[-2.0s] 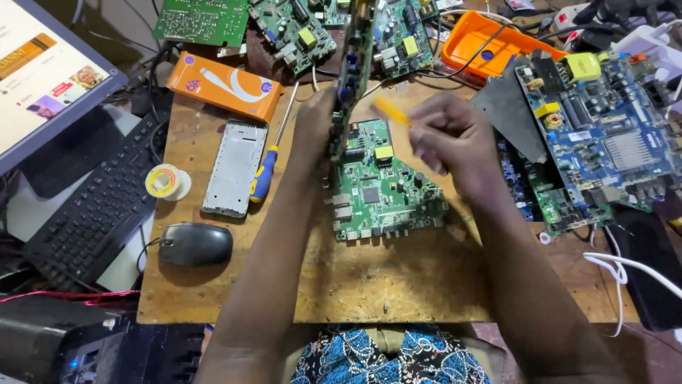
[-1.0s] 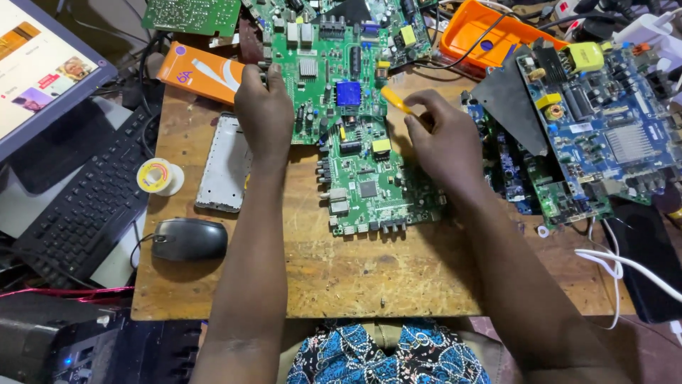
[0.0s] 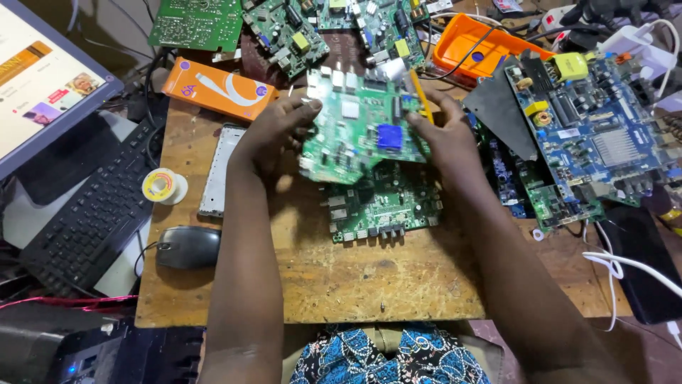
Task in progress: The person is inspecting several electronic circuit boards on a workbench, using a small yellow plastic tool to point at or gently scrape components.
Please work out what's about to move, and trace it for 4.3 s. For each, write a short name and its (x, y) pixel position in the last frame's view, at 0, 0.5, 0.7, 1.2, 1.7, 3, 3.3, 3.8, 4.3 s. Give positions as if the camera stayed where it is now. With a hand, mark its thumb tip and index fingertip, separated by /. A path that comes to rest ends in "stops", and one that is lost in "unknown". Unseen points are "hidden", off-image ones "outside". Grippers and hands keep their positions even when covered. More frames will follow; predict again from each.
yellow plastic brush tool: (422, 98) (402, 124) (404, 123) (391, 53) (403, 21) (385, 99) (394, 95) (382, 100) (386, 91)
green circuit board with blue heatsink: (362, 124) (363, 181) (363, 190) (365, 192) (373, 196) stops
dark green circuit board with yellow transformer: (391, 37) (391, 37) (391, 37) (391, 37) (357, 36) (355, 103) (358, 104) (359, 106) (352, 109)
left hand: (322, 103)/(320, 112) (345, 110)/(345, 113) (357, 128)/(361, 124) (364, 130)/(363, 129) (320, 82)/(328, 77) (361, 115)/(349, 85) (365, 112)/(352, 84) (362, 111)/(350, 84) (358, 120)/(350, 90)
right hand: (405, 119)/(417, 95) (403, 154)/(400, 124) (405, 136)/(406, 130) (379, 55)/(412, 27) (370, 46)/(397, 31) (395, 125)/(386, 101) (402, 114)/(395, 91) (392, 120)/(387, 96) (399, 112)/(393, 89)

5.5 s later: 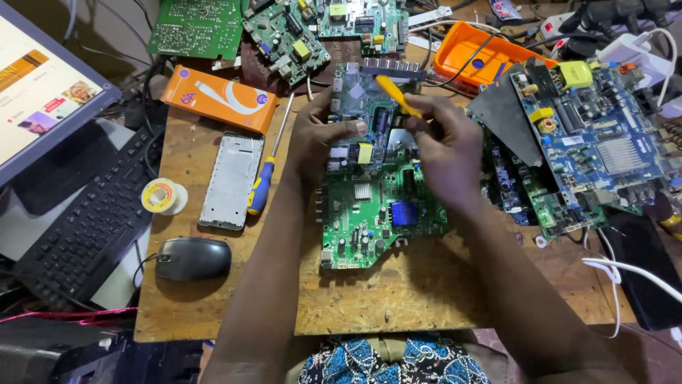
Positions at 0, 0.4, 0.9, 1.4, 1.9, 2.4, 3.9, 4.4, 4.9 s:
yellow plastic brush tool: (402, 100) (389, 107) (403, 105) (405, 106) (380, 123) (380, 123) (394, 139) (399, 132) (394, 155)
dark green circuit board with yellow transformer: (369, 118) (369, 119) (369, 116) (369, 116) (367, 117) (367, 118) (356, 119) stops
left hand: (372, 128)/(360, 88) (371, 131)/(360, 91) (370, 127)/(360, 92) (370, 128)/(358, 94) (369, 129)/(358, 96) (368, 131)/(358, 95) (342, 112)/(334, 98) stops
right hand: (407, 121)/(404, 97) (401, 127)/(396, 105) (415, 126)/(407, 103) (417, 125)/(409, 103) (401, 144)/(386, 120) (400, 144)/(382, 123) (417, 151)/(400, 141) (421, 146)/(406, 134) (420, 164)/(403, 153)

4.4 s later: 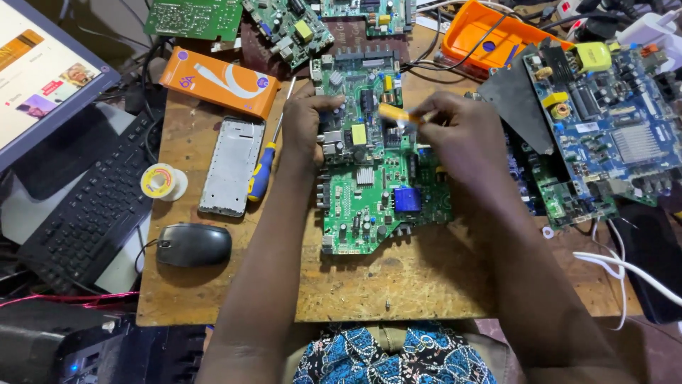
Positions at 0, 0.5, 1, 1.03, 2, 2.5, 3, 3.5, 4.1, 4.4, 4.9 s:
yellow plastic brush tool: (404, 116) (398, 140) (398, 133) (397, 132) (398, 149) (395, 151) (392, 159) (369, 160) (363, 157) (360, 161) (360, 138)
right hand: (426, 131)/(410, 119) (425, 150)/(407, 138) (426, 144)/(407, 131) (424, 147)/(405, 136) (424, 155)/(404, 151) (421, 156)/(402, 152) (417, 159)/(396, 154) (395, 164)/(372, 159) (375, 159)/(364, 162) (374, 170)/(361, 163) (381, 154)/(367, 143)

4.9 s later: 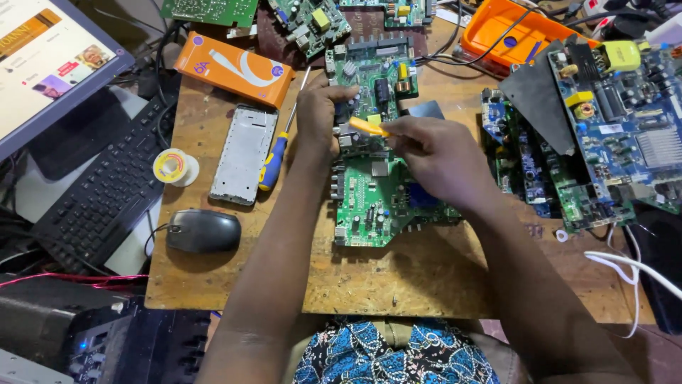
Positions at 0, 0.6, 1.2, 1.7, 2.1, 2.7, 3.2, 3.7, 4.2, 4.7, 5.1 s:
yellow plastic brush tool: (376, 130) (372, 133) (375, 116) (384, 113) (397, 107) (385, 100) (405, 91) (415, 87) (413, 91) (430, 72) (427, 73)
left hand: (350, 90)/(344, 76) (353, 92)/(346, 79) (345, 60)/(350, 63) (343, 61)/(350, 78) (343, 62)/(347, 80) (349, 59)/(358, 70) (349, 62)/(360, 66) (349, 62)/(361, 68) (349, 64)/(357, 70) (345, 62)/(354, 69) (340, 63)/(347, 57)
right hand: (396, 148)/(383, 136) (387, 149)/(375, 130) (402, 131)/(382, 118) (414, 126)/(393, 116) (425, 119)/(405, 112) (404, 125)/(387, 90) (427, 113)/(412, 97) (434, 111)/(420, 92) (433, 115)/(418, 94) (442, 100)/(438, 69) (436, 103)/(433, 73)

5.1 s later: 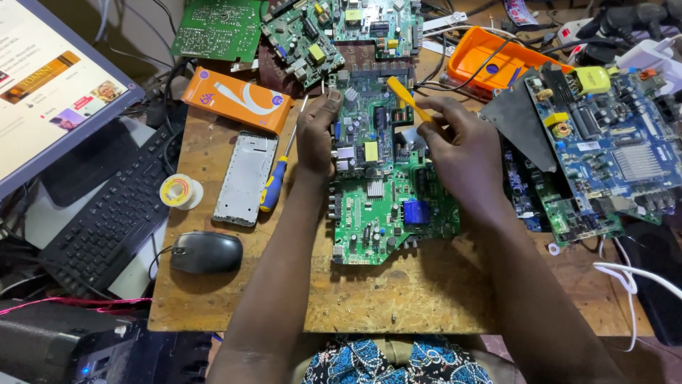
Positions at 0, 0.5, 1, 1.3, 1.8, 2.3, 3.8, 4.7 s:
yellow plastic brush tool: (411, 101) (395, 111) (398, 114) (401, 117) (406, 109) (397, 117) (417, 106) (407, 111)
left hand: (333, 93)/(339, 88) (336, 93)/(343, 87) (336, 94)/(344, 91) (335, 93)/(344, 94) (338, 92)/(345, 92) (340, 94)/(344, 107) (340, 94)/(343, 101) (336, 96)/(342, 102)
right hand: (422, 128)/(417, 102) (411, 139)/(401, 114) (414, 139)/(403, 117) (418, 140)/(405, 119) (425, 131)/(415, 105) (412, 139)/(403, 118) (427, 132)/(421, 110) (424, 134)/(414, 121)

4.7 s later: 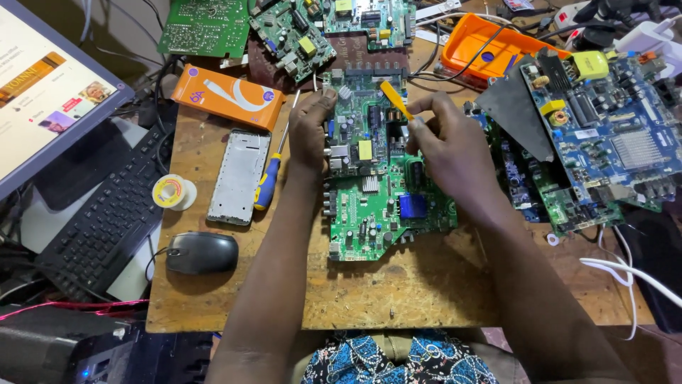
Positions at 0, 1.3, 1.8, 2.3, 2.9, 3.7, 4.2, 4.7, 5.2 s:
yellow plastic brush tool: (400, 103) (409, 94) (421, 83) (405, 92) (409, 91) (379, 109) (387, 116) (383, 126) (383, 123)
dark green circuit board with yellow transformer: (364, 117) (355, 117) (350, 111) (341, 102) (347, 106) (336, 98) (338, 100) (320, 96) (328, 98)
left hand: (328, 90)/(335, 95) (325, 87)/(333, 92) (312, 84)/(314, 79) (306, 83)/(311, 79) (310, 88)/(316, 88) (300, 78)/(308, 80) (297, 82)/(293, 75) (273, 82)/(282, 83) (283, 83)/(292, 83)
right hand: (418, 126)/(407, 113) (425, 113)/(408, 110) (436, 104)/(415, 101) (425, 108)/(402, 117) (429, 108)/(404, 114) (401, 126)/(382, 126) (405, 128)/(388, 121) (402, 140)/(387, 133) (400, 136)/(387, 128)

